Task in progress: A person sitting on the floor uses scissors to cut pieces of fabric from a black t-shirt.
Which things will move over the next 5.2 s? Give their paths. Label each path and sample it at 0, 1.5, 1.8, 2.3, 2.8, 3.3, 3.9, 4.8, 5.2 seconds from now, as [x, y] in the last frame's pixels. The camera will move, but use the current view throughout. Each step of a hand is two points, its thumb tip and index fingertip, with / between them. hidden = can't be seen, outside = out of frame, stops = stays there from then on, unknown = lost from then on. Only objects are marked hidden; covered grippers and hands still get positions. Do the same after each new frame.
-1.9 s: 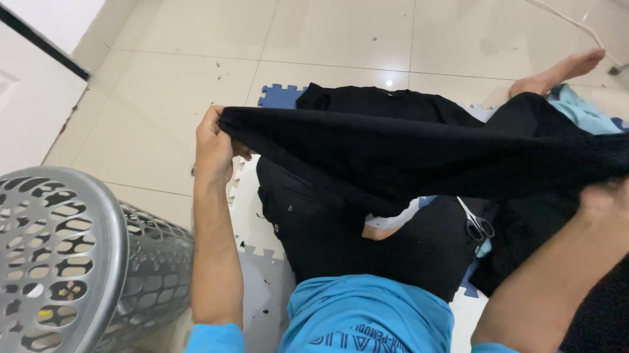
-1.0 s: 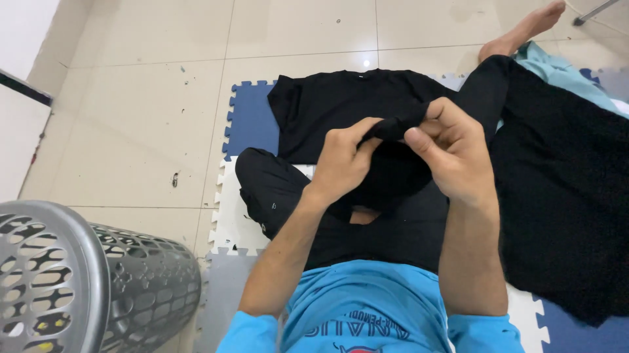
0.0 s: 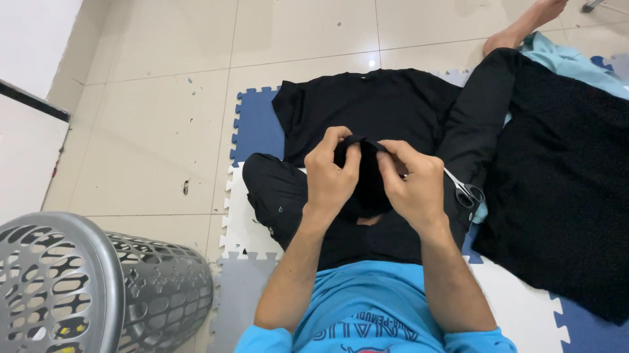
black fabric piece: [366, 175] [359, 177] [364, 181] [359, 184] [367, 188] [358, 177] [366, 182] [372, 199] [384, 197]
left hand: [358, 151]/[365, 145] [305, 179]/[306, 143] [304, 176]/[308, 151] [312, 182]/[319, 148] [323, 177]/[347, 157] [315, 156]/[320, 145] [320, 160]/[334, 161] [330, 204]/[329, 218] [361, 208]/[364, 218]
right hand: [374, 154]/[370, 147] [420, 159]/[415, 149] [433, 164]/[430, 157] [420, 164]/[403, 158] [412, 176]/[399, 176] [407, 161]/[399, 148] [407, 153]/[403, 163] [433, 180]/[439, 196] [432, 170]/[436, 189]

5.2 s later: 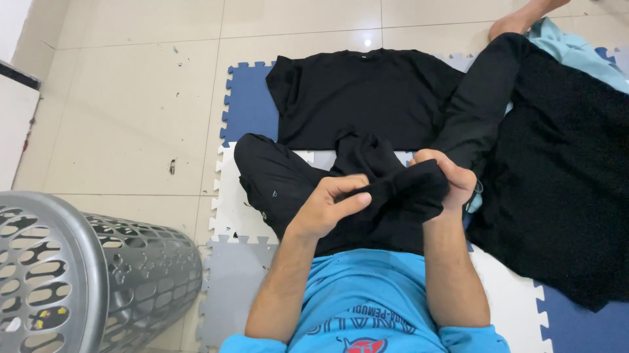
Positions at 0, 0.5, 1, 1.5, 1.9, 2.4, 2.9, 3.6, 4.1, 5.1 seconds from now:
black fabric piece: [388, 186] [372, 176] [364, 172] [370, 171] [369, 178] [328, 198] [295, 210] [308, 203] stops
black-handled scissors: [479, 186] [479, 186] [479, 186] [479, 186] [465, 179] [406, 204] [344, 212] [348, 214] [355, 220] [376, 216]
left hand: [365, 197]/[367, 208] [335, 165]/[341, 176] [323, 154]/[338, 152] [368, 175]/[359, 178] [359, 178]/[363, 172] [311, 194]/[326, 198] [293, 210]/[307, 213] [304, 215]/[322, 212] [309, 219]/[327, 219] [311, 221]/[326, 203]
right hand: [440, 160]/[442, 179] [418, 154]/[408, 153] [401, 162]/[411, 139] [393, 169]/[393, 164] [466, 197]/[472, 183] [419, 222]/[415, 187] [384, 224]/[377, 196] [385, 225]/[383, 202] [387, 231]/[384, 210] [409, 210]/[401, 206]

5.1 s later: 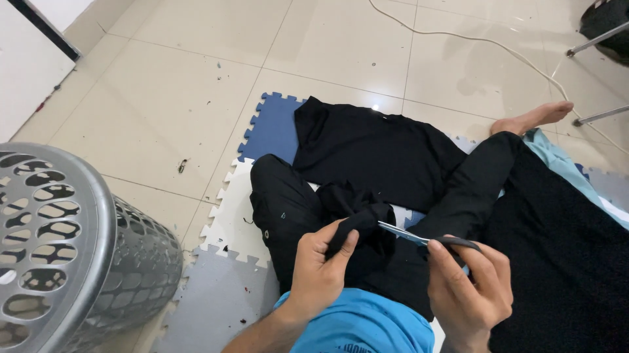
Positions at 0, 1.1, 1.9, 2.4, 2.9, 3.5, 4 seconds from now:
left hand: [357, 234]/[369, 223] [360, 235]/[371, 240] [362, 238]/[369, 247] [363, 237]/[369, 249] [360, 238]/[371, 241] [358, 239]/[367, 245] [359, 238]/[356, 255]
right hand: [435, 248]/[433, 242] [444, 252]/[439, 247] [450, 252]/[443, 249] [452, 248]/[443, 247] [449, 243]/[441, 243] stops

